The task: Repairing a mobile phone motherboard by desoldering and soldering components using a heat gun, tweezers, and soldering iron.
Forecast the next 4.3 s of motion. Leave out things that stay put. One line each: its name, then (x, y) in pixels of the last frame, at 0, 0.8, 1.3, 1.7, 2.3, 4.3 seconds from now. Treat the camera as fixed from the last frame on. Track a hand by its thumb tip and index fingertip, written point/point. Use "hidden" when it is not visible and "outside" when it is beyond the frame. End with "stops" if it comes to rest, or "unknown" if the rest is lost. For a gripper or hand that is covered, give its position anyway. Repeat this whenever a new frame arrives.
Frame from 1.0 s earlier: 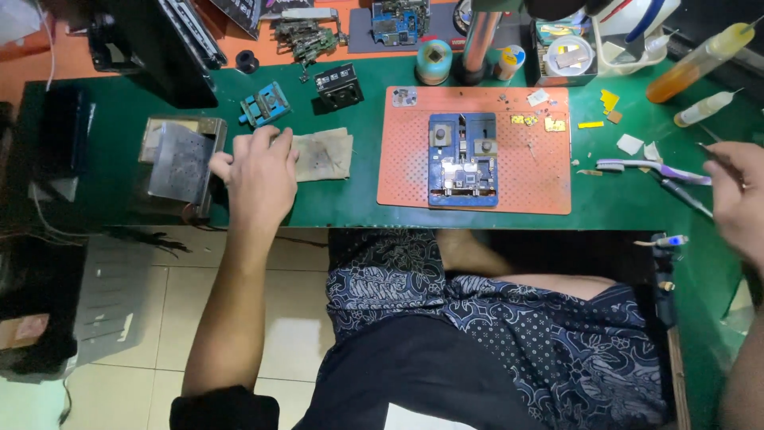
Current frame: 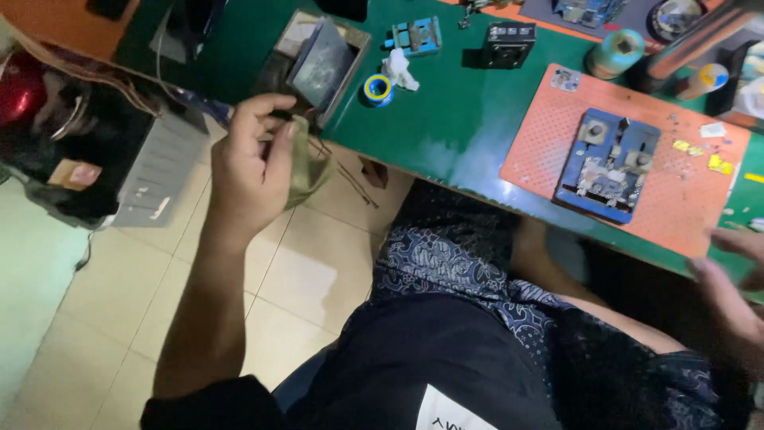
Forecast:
folded stained beige cloth: (306, 165) (370, 224) (535, 251) (634, 304) (668, 159) (680, 169)
blue PCB holder with phone motherboard: (608, 165) (608, 165) (608, 165) (606, 179) (540, 116) (608, 152)
left hand: (288, 128)/(287, 101) (343, 223)/(340, 218) (552, 170)/(588, 149) (605, 148)/(655, 166) (511, 135)/(569, 58) (582, 201)/(600, 93)
right hand: (696, 263)/(715, 230) (377, 222)/(387, 209) (518, 269)/(530, 269) (625, 323)/(642, 301) (613, 209)/(657, 173) outside

